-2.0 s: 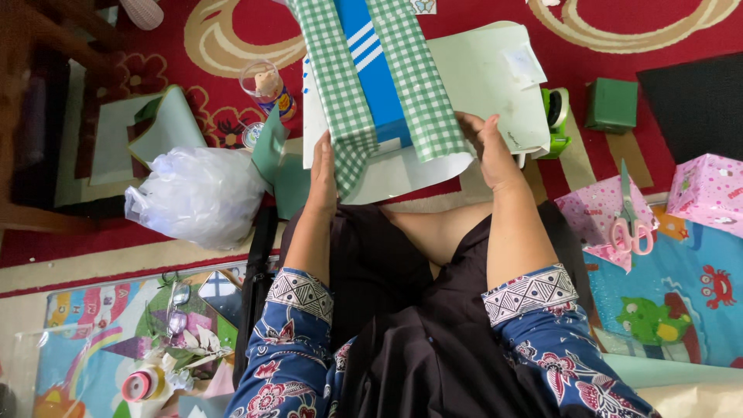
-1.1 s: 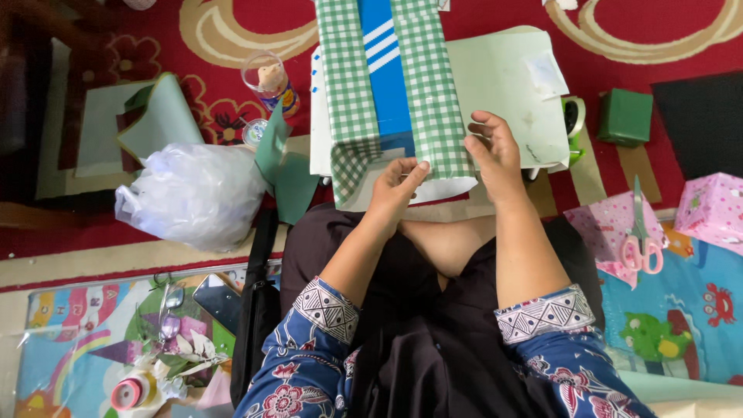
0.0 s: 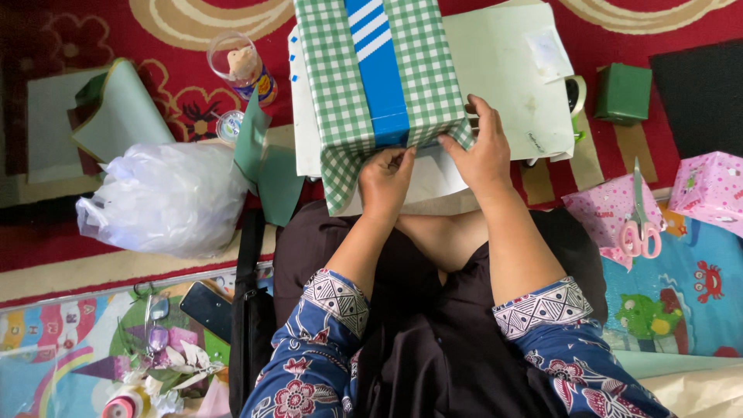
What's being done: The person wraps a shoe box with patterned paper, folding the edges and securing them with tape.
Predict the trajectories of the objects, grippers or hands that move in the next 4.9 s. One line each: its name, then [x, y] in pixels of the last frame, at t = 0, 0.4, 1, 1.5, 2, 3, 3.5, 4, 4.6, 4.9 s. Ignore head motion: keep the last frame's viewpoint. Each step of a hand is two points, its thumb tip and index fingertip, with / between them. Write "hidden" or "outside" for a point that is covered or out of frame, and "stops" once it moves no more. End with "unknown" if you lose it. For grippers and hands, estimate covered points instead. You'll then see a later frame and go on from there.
green gingham wrapping paper: [423, 56] [424, 64] [423, 64] [422, 66] [420, 49] [415, 48] [409, 42] stops
left hand: [415, 149]/[411, 151] [424, 170]/[418, 167] [452, 205]/[438, 155] [440, 204]/[436, 158] [428, 207]/[436, 162] [424, 199]/[438, 161] [430, 204]/[439, 156] stops
right hand: [436, 141]/[472, 93] [432, 135]/[474, 89] [434, 141]/[471, 101] [450, 163]/[474, 119] [455, 153]/[472, 120] [622, 122]/[616, 117] [564, 126]/[571, 141] [576, 128]/[584, 141] [579, 126]/[606, 126] [577, 135]/[600, 133]

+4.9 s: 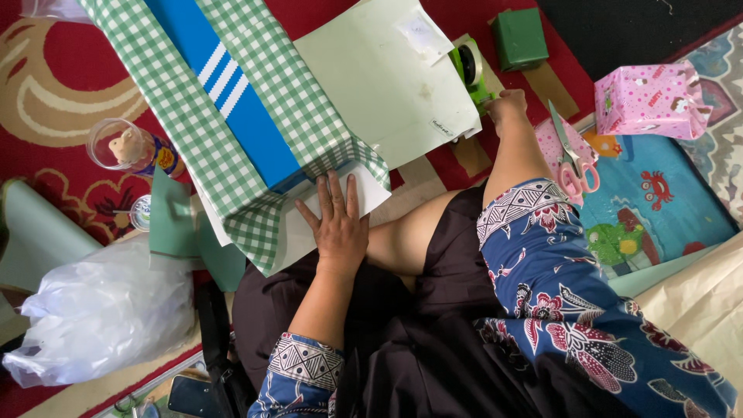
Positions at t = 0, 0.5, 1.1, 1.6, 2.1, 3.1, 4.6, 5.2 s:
green gingham wrapping paper: [281, 72] [284, 78] [285, 77] [294, 87] [296, 101] [301, 100] [293, 90] [298, 94]
piece of clear tape: hidden hidden hidden [495, 64] [349, 180] [346, 169] hidden hidden
left hand: [368, 217]/[353, 176] [371, 216]/[354, 176] [369, 217]/[355, 176] [371, 216]/[363, 175] [366, 216]/[358, 180] [363, 214]/[355, 183] [326, 166]/[293, 121] [320, 160]/[296, 125]
right hand: [482, 101]/[504, 91] [477, 107]/[485, 108] [479, 125]/[480, 124] [497, 64]/[520, 51] [337, 180]/[346, 163] [330, 170]/[346, 158] [337, 168]/[347, 154] [338, 167]/[345, 153]

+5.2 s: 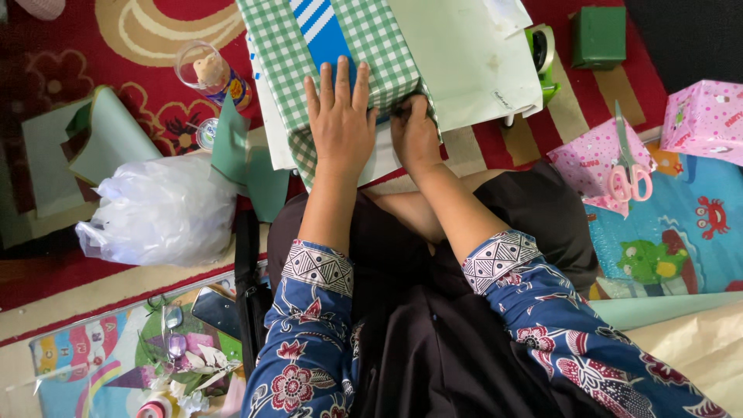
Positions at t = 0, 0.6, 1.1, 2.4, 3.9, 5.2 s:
green gingham wrapping paper: [375, 33] [375, 39] [373, 39] [358, 16] [355, 9] [365, 15]
left hand: [378, 106]/[366, 63] [379, 107]/[366, 61] [307, 161]/[252, 150] [325, 164]/[278, 136] [326, 180]/[278, 146] [313, 169]/[287, 139]
right hand: [393, 116]/[403, 103] [385, 132]/[397, 113] [441, 102]/[458, 81] [383, 148]/[392, 123] [347, 200]/[336, 177] [322, 187]/[310, 157]

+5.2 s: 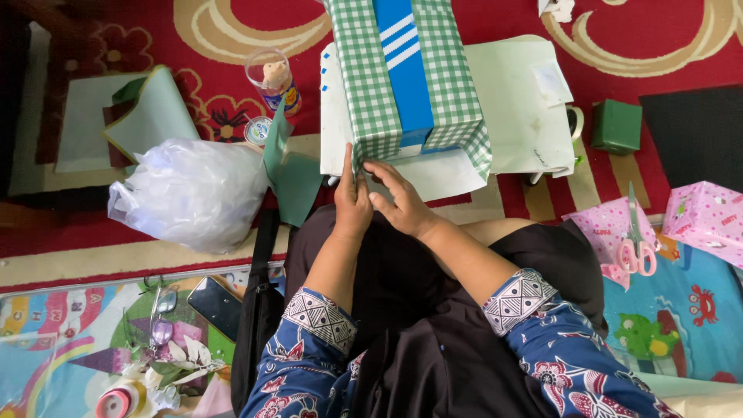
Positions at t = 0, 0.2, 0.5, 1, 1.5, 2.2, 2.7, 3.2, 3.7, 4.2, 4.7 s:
green gingham wrapping paper: [447, 60] [446, 62] [449, 65] [453, 72] [451, 68] [452, 76] [454, 77] [454, 79] [453, 77] [451, 68] [448, 65]
left hand: [361, 181]/[348, 148] [368, 182]/[350, 149] [367, 178]/[350, 145] [386, 183]/[351, 148] [392, 186]/[363, 157] [393, 181]/[359, 154] [403, 183]/[363, 150] [390, 182]/[378, 151] [394, 186]/[410, 165] [417, 175]/[437, 157] [457, 144]/[479, 87]
right hand: [371, 198]/[365, 169] [372, 189]/[363, 164] [373, 188]/[362, 164] [371, 198]/[366, 166] [482, 151]/[505, 131] [459, 159]/[480, 144] [454, 156]/[477, 140] [457, 162]/[468, 151] [462, 163]/[460, 144] [467, 146]/[494, 121] [472, 143]/[482, 116]

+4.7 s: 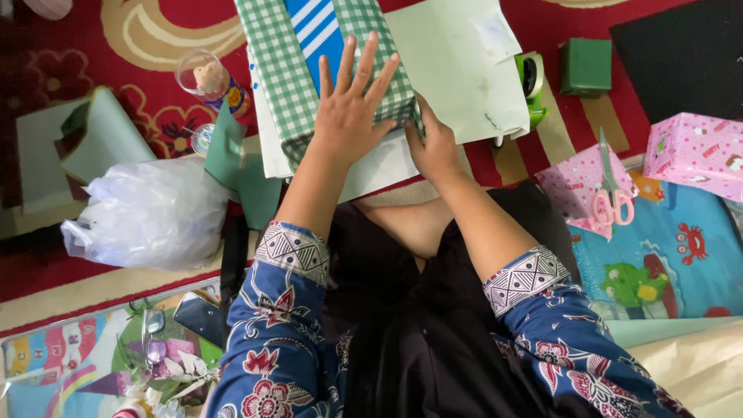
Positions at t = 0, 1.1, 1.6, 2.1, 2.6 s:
left hand: [396, 125]/[398, 62] [392, 135]/[401, 78] [396, 141]/[404, 77] [193, 127]/[208, 101] [262, 124]/[277, 102]
right hand: [407, 123]/[413, 91] [414, 131]/[414, 103] [414, 137]/[415, 110] [442, 88]/[428, 77] [410, 83]/[389, 86]

